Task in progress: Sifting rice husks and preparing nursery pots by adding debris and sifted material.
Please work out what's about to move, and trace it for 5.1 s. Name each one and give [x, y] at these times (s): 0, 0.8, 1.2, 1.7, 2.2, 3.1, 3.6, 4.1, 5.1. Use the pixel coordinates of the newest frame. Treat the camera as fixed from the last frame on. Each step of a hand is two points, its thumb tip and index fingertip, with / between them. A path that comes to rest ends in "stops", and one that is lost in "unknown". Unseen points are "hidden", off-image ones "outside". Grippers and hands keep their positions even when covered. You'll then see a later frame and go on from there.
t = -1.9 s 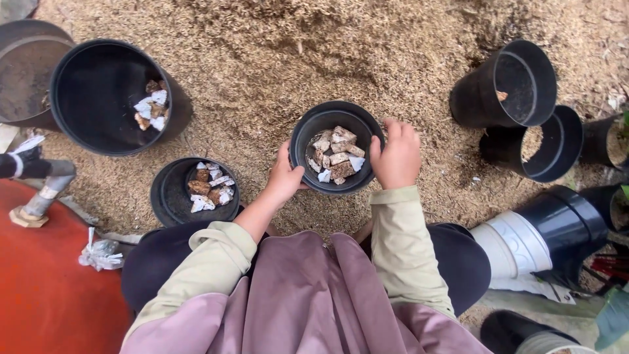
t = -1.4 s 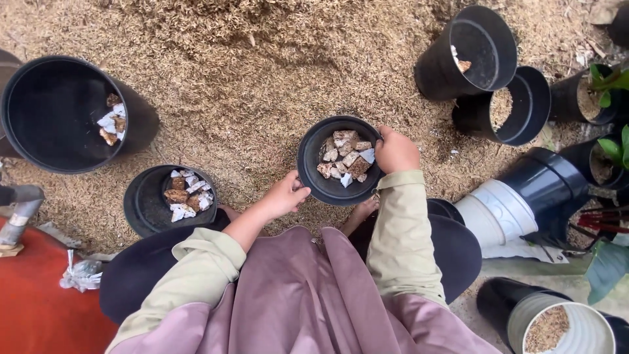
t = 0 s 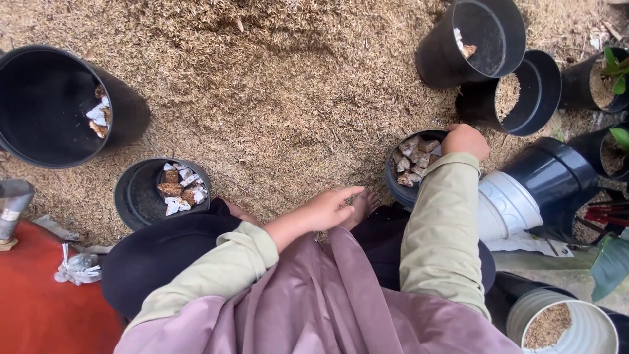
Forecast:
small black pot with beige debris chunks: [423, 169] [448, 160] stops
small black pot with white and brown debris chunks: [162, 195] [162, 195] [162, 195] [168, 195] [235, 158] [256, 135] [289, 184] [338, 193] [349, 194]
left hand: [349, 210]/[362, 189] [322, 206]/[329, 189] [231, 231]/[235, 232] [230, 226]/[239, 233] [226, 176]/[232, 164] [241, 170]/[215, 157] [248, 188]/[248, 169] [300, 199]/[297, 177] [294, 162]/[292, 147]
right hand: [456, 137]/[446, 130] [374, 114]/[379, 100] [202, 214]/[217, 195] [207, 191]/[215, 182] [278, 164]/[280, 161] [302, 139]/[298, 144] [328, 174]/[332, 178] [374, 171]/[378, 172] [305, 148]/[315, 127]

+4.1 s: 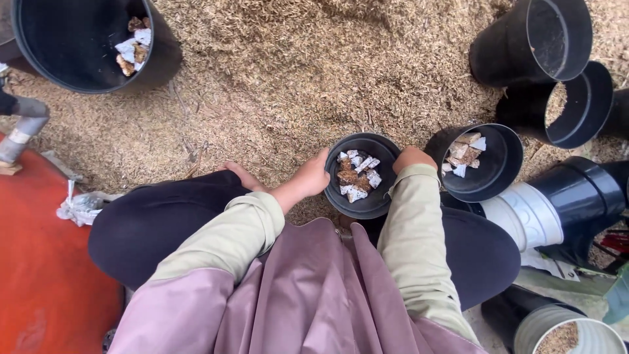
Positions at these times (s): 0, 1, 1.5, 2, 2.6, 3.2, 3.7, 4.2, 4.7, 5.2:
handful of rice husks: hidden hidden hidden [307, 97] [366, 150] [371, 175] [370, 169] [369, 171] [371, 171] [368, 166]
left hand: [327, 173]/[326, 150] [329, 134]/[328, 119] [293, 94]/[263, 86] [291, 84]/[295, 87] [357, 129]/[358, 126] [369, 171]/[361, 165] [369, 178]/[361, 167] [364, 181]/[361, 166] [369, 177]/[367, 171] [367, 182]/[369, 180]
right hand: [402, 161]/[404, 163] [345, 121]/[359, 101] [308, 79]/[339, 76] [319, 81]/[324, 79] [386, 134]/[394, 128] [380, 163]/[395, 164] [373, 170]/[386, 166] [377, 171]/[387, 171] [380, 174]/[384, 170] [372, 175]/[383, 166]

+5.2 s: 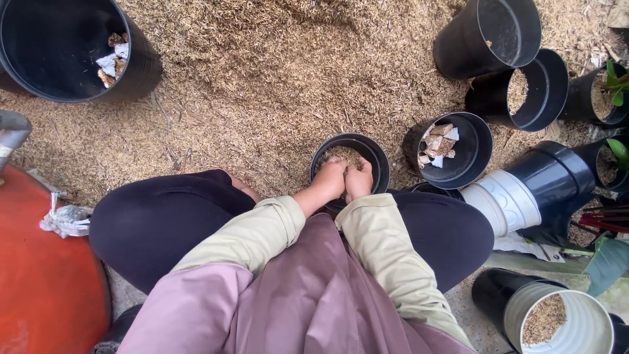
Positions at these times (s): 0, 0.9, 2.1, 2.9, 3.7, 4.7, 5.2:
handful of rice husks: [346, 157] [319, 172] hidden hidden hidden hidden hidden
handful of rice husks: hidden hidden [265, 106] [320, 135] [346, 164] stops
left hand: [346, 172]/[348, 170] [281, 103]/[275, 93] [243, 93]/[251, 97] [297, 118]/[305, 118] [343, 163]/[331, 161] [345, 180]/[341, 168] [342, 181]/[340, 171]
right hand: [351, 166]/[361, 157] [305, 93]/[320, 82] [270, 79]/[283, 87] [338, 119]/[349, 118] [346, 160]/[358, 163] [350, 171]/[358, 167] [351, 176]/[357, 171]

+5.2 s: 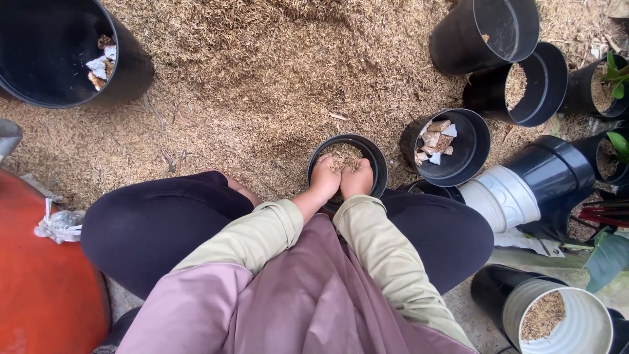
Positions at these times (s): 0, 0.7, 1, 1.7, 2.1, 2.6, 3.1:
small black pot with white and brown debris chunks: [347, 170] [347, 170] [347, 170] [347, 170] [348, 170] [345, 168] [325, 117]
left hand: [339, 173]/[337, 162] [341, 171]/[344, 158] [339, 168]/[337, 167] [353, 178]/[358, 177] [334, 150]/[344, 146] [316, 157]/[318, 144] [278, 132]/[270, 107]
right hand: [349, 168]/[354, 163] [345, 170]/[350, 160] [347, 165]/[350, 167] [355, 147]/[353, 150] [362, 146]/[370, 144] [377, 148]/[378, 145] [304, 149]/[302, 104]

